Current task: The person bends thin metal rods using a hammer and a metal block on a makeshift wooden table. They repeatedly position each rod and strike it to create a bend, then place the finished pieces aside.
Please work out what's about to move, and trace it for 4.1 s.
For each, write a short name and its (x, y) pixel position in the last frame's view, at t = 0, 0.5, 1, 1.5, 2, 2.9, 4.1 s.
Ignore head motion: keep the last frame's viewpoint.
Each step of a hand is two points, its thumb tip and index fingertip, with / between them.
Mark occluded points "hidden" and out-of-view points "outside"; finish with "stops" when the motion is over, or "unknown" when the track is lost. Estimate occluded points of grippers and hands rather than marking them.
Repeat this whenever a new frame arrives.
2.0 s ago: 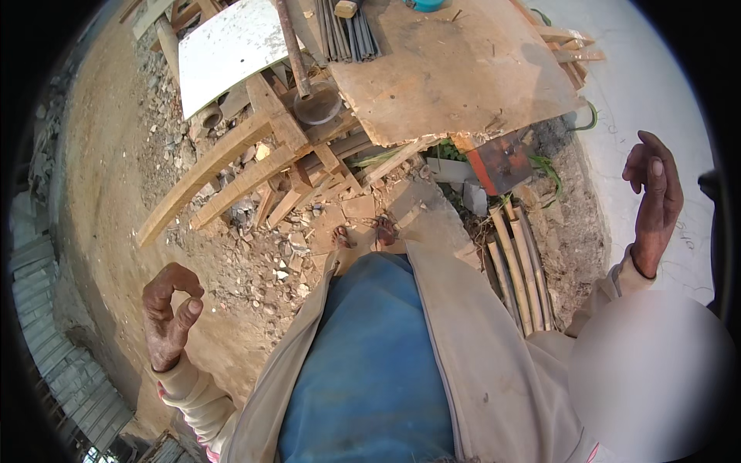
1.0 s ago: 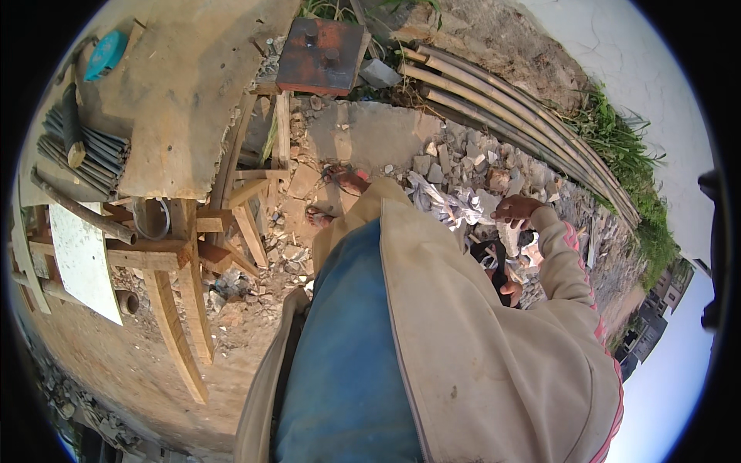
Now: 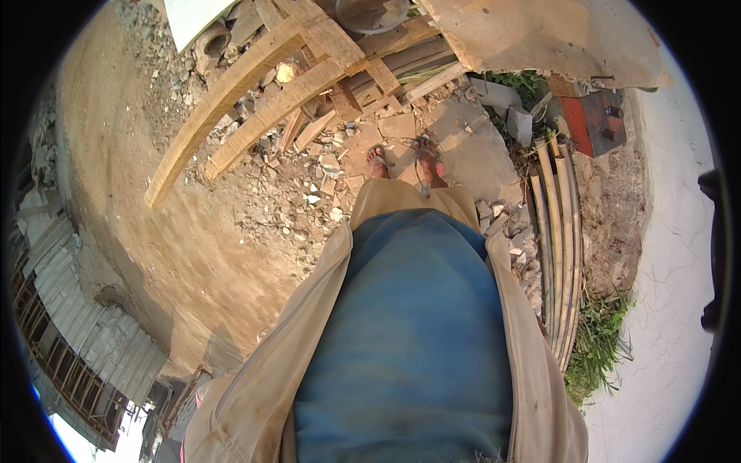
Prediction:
left hand: (300, 296)/(301, 296) (301, 266)/(308, 272) (273, 224)/(288, 240) (325, 191)/(331, 205) (411, 219)/(416, 226) (469, 232)/(462, 244) (484, 223)/(484, 207)
right hand: (502, 310)/(516, 297) (505, 299)/(509, 292) (531, 278)/(525, 285) (560, 273)/(530, 260) (492, 249)/(481, 236) (497, 223)/(491, 219) (496, 209)/(483, 200)

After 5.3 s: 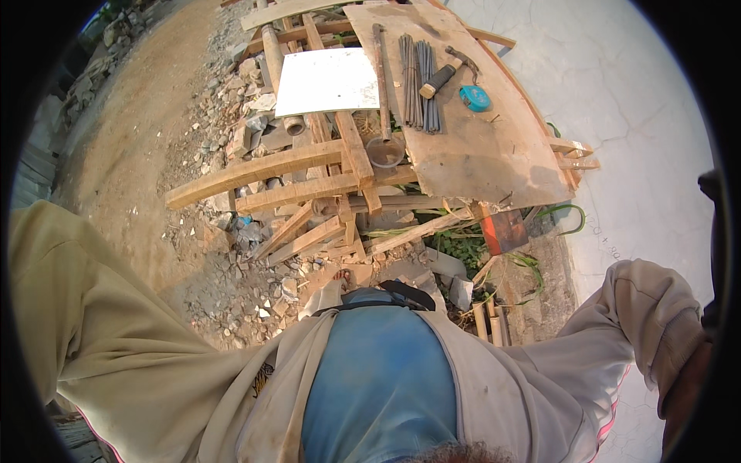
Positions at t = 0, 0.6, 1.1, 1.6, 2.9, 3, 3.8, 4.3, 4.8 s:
thin metal rod: hidden hidden hidden hidden (431, 90) (431, 92) (430, 180) (446, 223) (440, 232)

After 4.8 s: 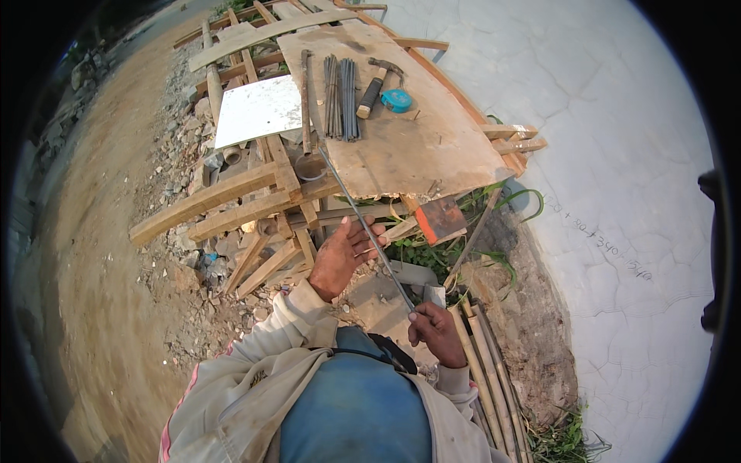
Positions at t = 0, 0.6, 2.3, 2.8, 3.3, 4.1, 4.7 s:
long rusty bending bar: (306, 101) (306, 101) (306, 101) (306, 101) (300, 104) (525, 199) (480, 177)
thin metal rod: (367, 229) (377, 224) (315, 192) (279, 189) (253, 181) (437, 221) (447, 219)
left hand: (344, 216)/(373, 220) (360, 219)/(388, 224) (286, 175)/(327, 186) (275, 194)/(292, 191) (256, 195)/(271, 192) (437, 223)/(445, 230) (452, 220)/(449, 234)
right hand: (412, 316)/(410, 321) (425, 307)/(421, 310) (397, 249)/(377, 253) (327, 168)/(338, 166) (289, 127)/(297, 132) (455, 260)/(457, 254) (456, 255)/(455, 246)

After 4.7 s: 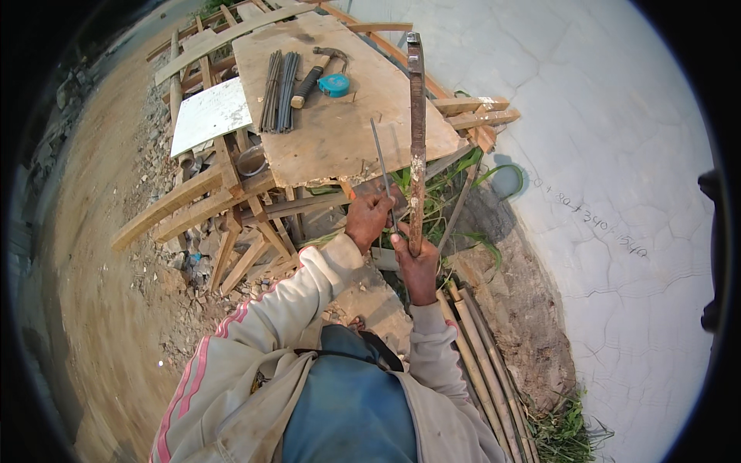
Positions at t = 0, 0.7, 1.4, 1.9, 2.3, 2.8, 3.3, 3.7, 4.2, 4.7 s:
long rusty bending bar: (417, 150) (433, 186) (433, 205) (434, 207) (433, 212) (441, 219) (455, 232) (452, 257) (460, 262) (468, 248)
thin metal rod: (388, 199) (382, 210) (381, 216) (387, 216) (393, 224) (398, 221) (392, 217) stops
left hand: (392, 199)/(392, 215) (386, 206)/(377, 213) (385, 212)/(374, 219) (393, 239)/(381, 247) (402, 262)/(402, 258) (403, 245)/(410, 254) (400, 251)/(407, 257) (399, 253)/(408, 262) stops
right hand: (395, 236)/(398, 227) (392, 236)/(390, 228) (389, 241)/(385, 235) (395, 245)/(390, 242) (404, 247)/(404, 257) (421, 250)/(418, 258) (442, 301)/(445, 295) (464, 317)/(469, 326) (489, 287)/(504, 291) (490, 265)/(508, 267)

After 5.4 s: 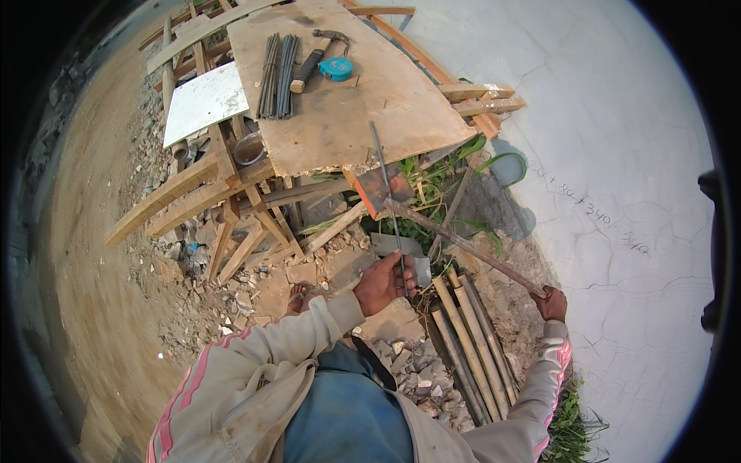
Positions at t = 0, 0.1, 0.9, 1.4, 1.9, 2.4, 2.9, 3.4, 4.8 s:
long rusty bending bar: (472, 249) (471, 252) (403, 320) (395, 316) (371, 325) (339, 323) (359, 303) (372, 280) (438, 203)
thin metal rod: (391, 208) (393, 210) (390, 198) (390, 197) (390, 193) (388, 193) (393, 190) (392, 187) (383, 176)
left hand: (397, 249)/(408, 262) (398, 251)/(407, 265) (349, 229)/(346, 243) (345, 238)/(332, 244) (342, 224)/(326, 227) (338, 209)/(323, 215) (328, 222)/(313, 224) (352, 212)/(345, 210) (345, 189)/(357, 178)
right hand: (529, 292)/(541, 297) (528, 294)/(539, 298) (360, 418)/(364, 431) (366, 409)/(372, 418) (328, 400)/(330, 417) (286, 380)/(287, 399) (300, 374)/(304, 387) (359, 337)/(364, 345) (414, 237)/(414, 241)

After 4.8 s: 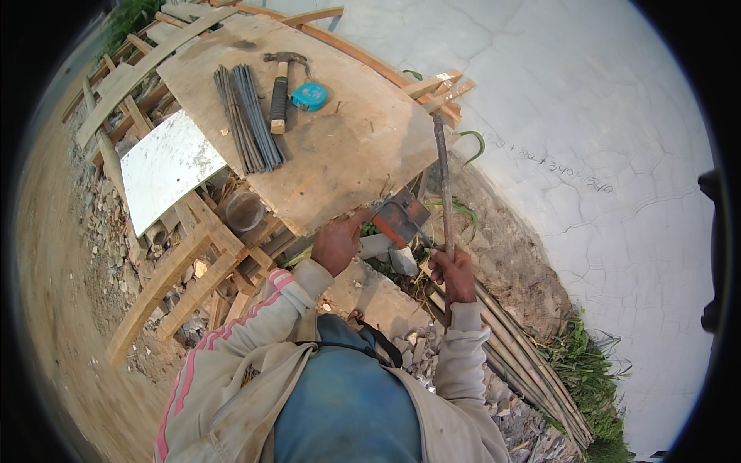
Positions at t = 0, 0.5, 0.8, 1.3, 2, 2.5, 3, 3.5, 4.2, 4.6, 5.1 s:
long rusty bending bar: (447, 214) (442, 237) (479, 246) (470, 264) (477, 245) (467, 246) (476, 238) (478, 243) (475, 241) stops
left hand: (361, 226)/(369, 212) (350, 226)/(357, 210) (346, 228)/(355, 208) (346, 228)/(356, 209) (346, 228)/(356, 208) (345, 226)/(356, 208) (349, 225)/(358, 206) (352, 224)/(356, 206) (322, 239)/(329, 219) stops
right hand: (435, 251)/(434, 254) (431, 256)/(428, 258) (471, 285)/(472, 280) (492, 282)/(500, 286) (497, 253)/(508, 253) (494, 258)/(504, 259) (493, 247)/(505, 244) (489, 253)/(500, 251) (490, 251)/(500, 250) (491, 247)/(505, 248) (490, 247)/(500, 243)

